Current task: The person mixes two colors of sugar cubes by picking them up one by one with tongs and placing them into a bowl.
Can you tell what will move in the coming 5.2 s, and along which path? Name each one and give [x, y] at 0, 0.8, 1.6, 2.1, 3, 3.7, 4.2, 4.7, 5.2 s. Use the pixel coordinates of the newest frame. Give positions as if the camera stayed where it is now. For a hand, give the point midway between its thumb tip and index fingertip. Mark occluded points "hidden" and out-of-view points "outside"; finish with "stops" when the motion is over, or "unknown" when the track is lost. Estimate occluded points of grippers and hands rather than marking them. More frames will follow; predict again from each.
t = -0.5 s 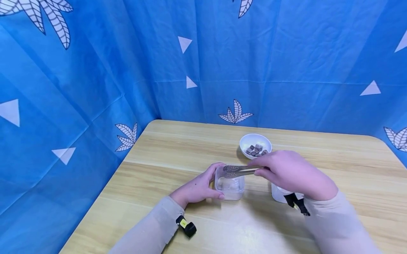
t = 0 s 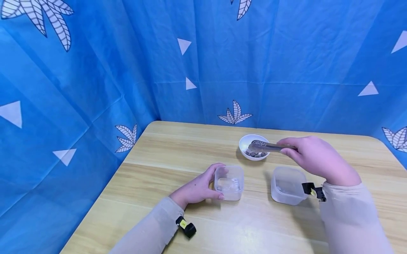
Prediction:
metal tongs: [272, 147] [282, 145] [246, 175] [239, 178] [238, 179] [256, 159] [286, 144] [287, 144] [258, 160]
brown sugar cube: hidden hidden hidden [220, 182] [220, 182] [235, 158] [265, 144] [265, 146] hidden
right hand: [277, 149] [285, 147] [251, 174] [241, 179] [240, 181] [263, 160] [292, 146] [293, 146] [265, 161]

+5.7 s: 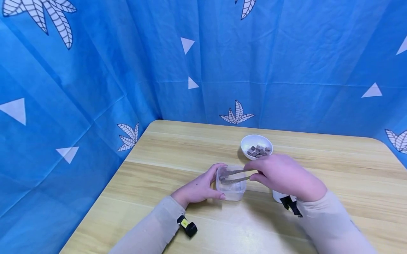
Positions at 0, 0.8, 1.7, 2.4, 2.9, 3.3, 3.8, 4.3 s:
metal tongs: [242, 176] [240, 176] [284, 146] [289, 191] [292, 204] [297, 204] [290, 163] [278, 147]
brown sugar cube: [223, 179] [222, 179] [270, 199] [270, 199] [270, 199] [276, 201] [268, 161] [259, 150]
right hand: [246, 176] [244, 177] [291, 147] [292, 192] [298, 207] [303, 206] [297, 167] [282, 149]

